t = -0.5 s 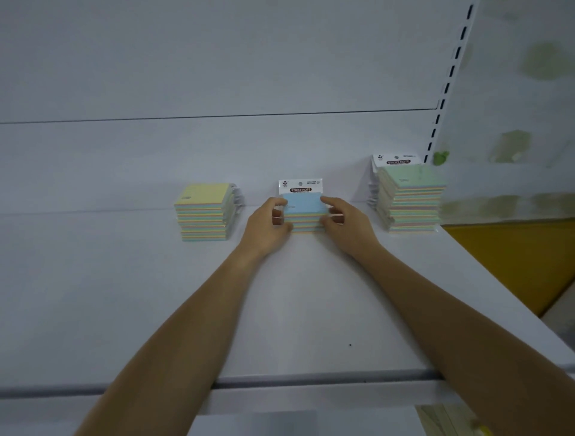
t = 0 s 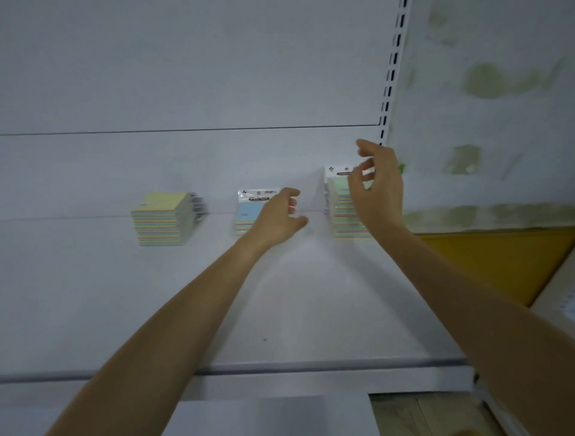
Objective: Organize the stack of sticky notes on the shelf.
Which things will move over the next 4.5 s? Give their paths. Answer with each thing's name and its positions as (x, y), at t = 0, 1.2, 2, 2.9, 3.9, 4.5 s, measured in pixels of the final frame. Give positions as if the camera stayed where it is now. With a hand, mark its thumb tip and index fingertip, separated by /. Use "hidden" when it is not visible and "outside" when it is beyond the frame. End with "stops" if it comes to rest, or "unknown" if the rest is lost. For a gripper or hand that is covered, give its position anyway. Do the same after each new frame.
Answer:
left hand: (305, 219)/(295, 192) (344, 232)/(331, 220) (338, 232)/(332, 222) (340, 210)/(333, 206) (340, 194)/(331, 187) (343, 237)/(330, 213)
right hand: (358, 167)/(359, 141) (372, 229)/(371, 208) (373, 227)/(368, 218) (379, 213)/(376, 202) (381, 195)/(380, 187) (363, 234)/(363, 216)

